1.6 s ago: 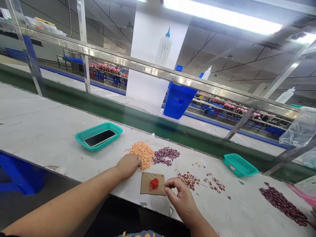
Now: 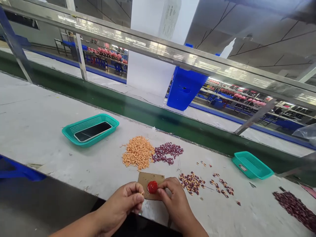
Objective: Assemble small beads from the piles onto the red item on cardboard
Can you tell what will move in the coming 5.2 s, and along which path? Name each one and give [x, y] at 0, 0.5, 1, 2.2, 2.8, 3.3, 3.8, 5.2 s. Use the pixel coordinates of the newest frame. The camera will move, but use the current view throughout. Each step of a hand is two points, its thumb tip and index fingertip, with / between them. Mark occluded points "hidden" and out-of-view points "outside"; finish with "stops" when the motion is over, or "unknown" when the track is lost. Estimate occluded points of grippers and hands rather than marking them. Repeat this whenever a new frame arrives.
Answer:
small orange bead: [143, 194] [147, 189] [148, 189] hidden hidden hidden hidden hidden
small purple bead: [157, 189] [153, 188] [150, 190] hidden hidden hidden hidden hidden
left hand: [146, 197]/[142, 198] [149, 192]/[146, 194] [151, 190]/[147, 194] [139, 166]/[138, 168] [138, 168]/[137, 175] [137, 167]/[137, 173] [142, 171]/[144, 175] [145, 190]/[141, 193]
right hand: [160, 189]/[158, 192] [155, 189]/[154, 192] [152, 191]/[152, 195] [182, 172]/[179, 172] [172, 164]/[171, 167] [166, 165]/[163, 169] [154, 182]/[152, 182] [158, 189]/[155, 191]

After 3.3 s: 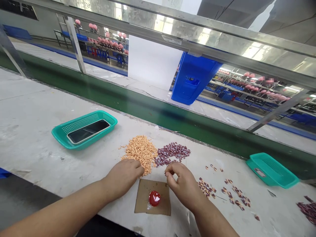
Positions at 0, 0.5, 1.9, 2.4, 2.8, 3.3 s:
small purple bead: hidden hidden [157, 200] [151, 201] stops
left hand: [137, 173]/[138, 179] [142, 180]/[144, 186] [145, 207]/[141, 209] [150, 206]/[145, 208] [150, 203]/[145, 208] [150, 202]/[146, 207]
right hand: [171, 173]/[167, 178] [156, 198]/[154, 197] [161, 200]/[157, 204] [152, 200]/[152, 205] stops

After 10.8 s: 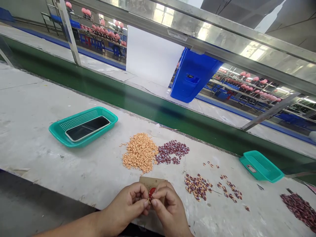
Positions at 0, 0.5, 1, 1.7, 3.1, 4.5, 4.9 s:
left hand: [153, 203]/[146, 203] [151, 202]/[146, 205] [141, 195]/[147, 185] [121, 164]/[125, 166] [143, 198]/[148, 204] [153, 202]/[147, 201] [151, 201]/[146, 201]
right hand: [153, 199]/[153, 202] [153, 200]/[153, 203] [186, 181]/[183, 183] [173, 162]/[169, 166] [147, 209]/[142, 209] [154, 197]/[152, 201] [153, 198]/[150, 204]

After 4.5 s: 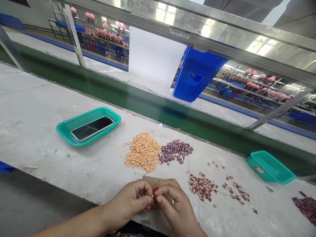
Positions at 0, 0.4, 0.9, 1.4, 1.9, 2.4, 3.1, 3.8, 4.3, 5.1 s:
small purple bead: [156, 197] [154, 198] [154, 203] hidden hidden hidden hidden hidden hidden hidden
small orange bead: hidden hidden hidden hidden hidden hidden [149, 202] [149, 196] [155, 200] [155, 199]
small purple bead: hidden hidden hidden hidden hidden [164, 175] [162, 188] [160, 200] [157, 200] [156, 200]
left hand: [157, 201]/[151, 200] [155, 200]/[150, 200] [153, 204]/[149, 206] [143, 173]/[142, 178] [125, 162]/[125, 164] [132, 165]/[131, 172] [146, 201]/[148, 208] [153, 198]/[147, 199] [159, 204]/[153, 204] [158, 203]/[151, 204]
right hand: [158, 196]/[155, 201] [156, 197]/[154, 203] [155, 200]/[154, 208] [193, 183]/[191, 183] [170, 162]/[168, 166] [166, 175]/[164, 179] [153, 217]/[152, 215] [164, 203]/[161, 205] [158, 200]/[158, 203] [158, 200]/[157, 203]

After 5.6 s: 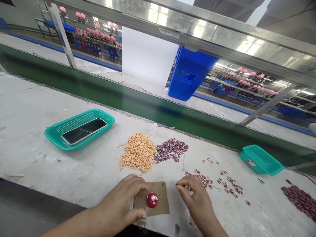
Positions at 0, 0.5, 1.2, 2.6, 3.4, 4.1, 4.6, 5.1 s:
small orange bead: hidden hidden hidden [161, 192] [155, 193] [150, 194] [150, 194] [152, 201]
small purple bead: hidden hidden [167, 171] [167, 191] [158, 193] [153, 192] [152, 194] [154, 201]
left hand: [143, 213]/[149, 195] [139, 195]/[146, 182] [134, 175]/[135, 183] [167, 200]/[162, 197] [146, 191]/[142, 194] [153, 196]/[148, 198] [154, 196]/[148, 198] [157, 204]/[149, 204]
right hand: [178, 185]/[177, 190] [167, 164]/[164, 164] [170, 169]/[165, 169] [170, 189]/[168, 193] [159, 194]/[157, 197] [154, 195]/[154, 197] [152, 196]/[153, 199] [152, 202]/[153, 209]

